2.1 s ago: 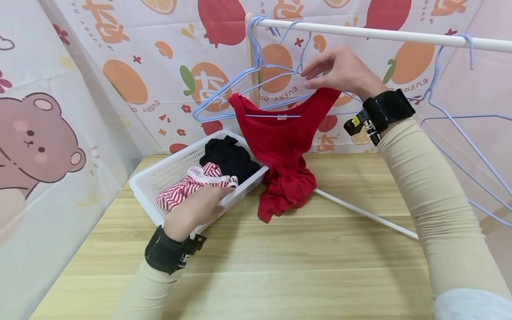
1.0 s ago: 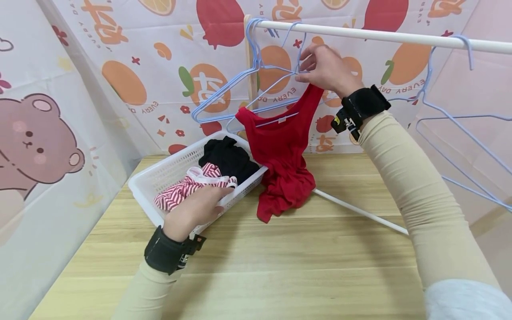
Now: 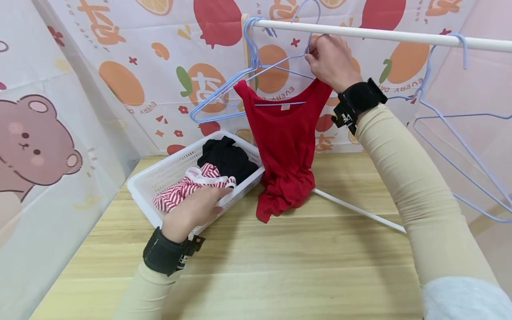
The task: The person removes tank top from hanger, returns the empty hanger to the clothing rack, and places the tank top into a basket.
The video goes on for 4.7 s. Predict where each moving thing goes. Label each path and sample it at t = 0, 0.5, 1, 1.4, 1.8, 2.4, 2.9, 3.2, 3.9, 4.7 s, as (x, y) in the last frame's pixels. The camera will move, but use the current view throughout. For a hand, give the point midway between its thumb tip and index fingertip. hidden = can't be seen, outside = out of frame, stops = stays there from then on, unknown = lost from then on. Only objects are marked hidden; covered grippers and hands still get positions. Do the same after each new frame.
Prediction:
red tank top: (286, 147) (283, 155) (286, 168) (286, 179) (289, 183) (294, 188) stops
blue wire hanger: (304, 82) (301, 100) (302, 124) (306, 144) (311, 167) (320, 191) stops
right hand: (293, 52) (293, 75) (296, 97) (304, 119) (309, 148) (314, 175) (315, 176) (316, 177) stops

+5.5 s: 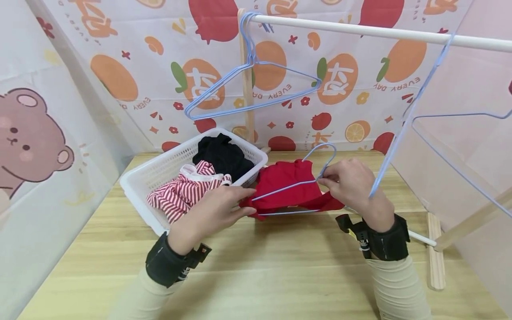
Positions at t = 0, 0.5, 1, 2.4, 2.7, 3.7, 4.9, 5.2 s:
red tank top: (291, 188) (291, 187) (291, 187) (291, 186) (290, 186) (290, 190) (292, 198) (289, 201)
blue wire hanger: (313, 196) (320, 190) (326, 185) (322, 186) (315, 189) (298, 203) (305, 197) (309, 195)
left hand: (242, 205) (238, 205) (237, 204) (232, 207) (235, 209) (237, 210) (239, 219) (241, 228)
right hand: (306, 182) (315, 176) (322, 172) (321, 171) (314, 175) (297, 188) (305, 182) (307, 181)

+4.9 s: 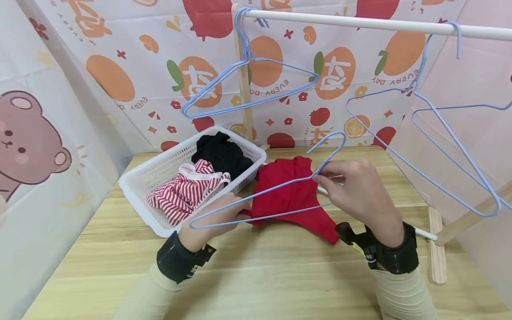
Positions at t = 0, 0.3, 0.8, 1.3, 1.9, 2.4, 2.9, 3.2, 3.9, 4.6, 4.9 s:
blue wire hanger: (302, 193) (307, 191) (308, 192) (308, 191) (306, 188) (306, 186) (306, 167) (308, 155) (310, 137) (318, 108) (319, 99)
left hand: (237, 217) (239, 226) (220, 218) (187, 215) (179, 217) stops
right hand: (302, 178) (304, 177) (304, 176) (305, 175) (303, 174) (302, 166) (303, 146) (307, 134) (310, 112) (319, 80) (321, 73)

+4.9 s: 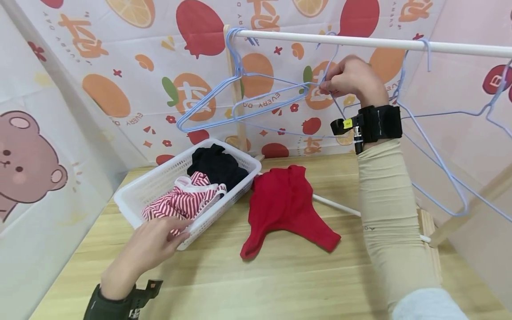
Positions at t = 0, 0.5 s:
blue wire hanger: (309, 110) (311, 95)
right hand: (309, 86) (311, 71)

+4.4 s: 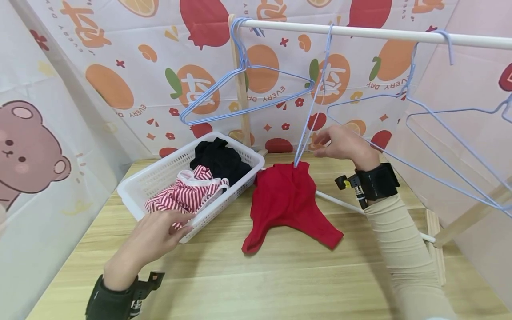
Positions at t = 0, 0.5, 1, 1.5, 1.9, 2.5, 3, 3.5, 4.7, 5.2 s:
red tank top: (286, 202) (286, 202) (286, 202) (286, 202) (285, 201) (282, 202) (279, 203) (278, 202) (278, 200) (279, 194)
right hand: (301, 150) (294, 161) (286, 168) (281, 171) (277, 171) (266, 180) (264, 183) (268, 188) (269, 182) (271, 175)

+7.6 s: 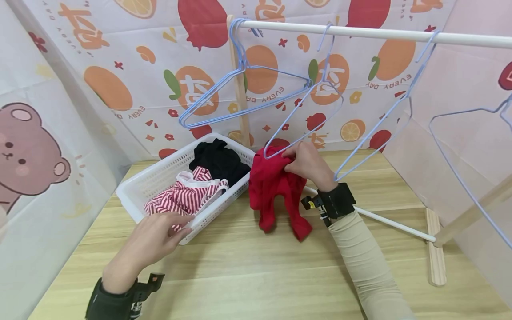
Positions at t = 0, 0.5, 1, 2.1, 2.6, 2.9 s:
red tank top: (277, 182) (274, 178) (272, 173) (265, 164) (261, 163) (260, 161)
right hand: (270, 162) (268, 157) (266, 151) (260, 142) (257, 141) (255, 138)

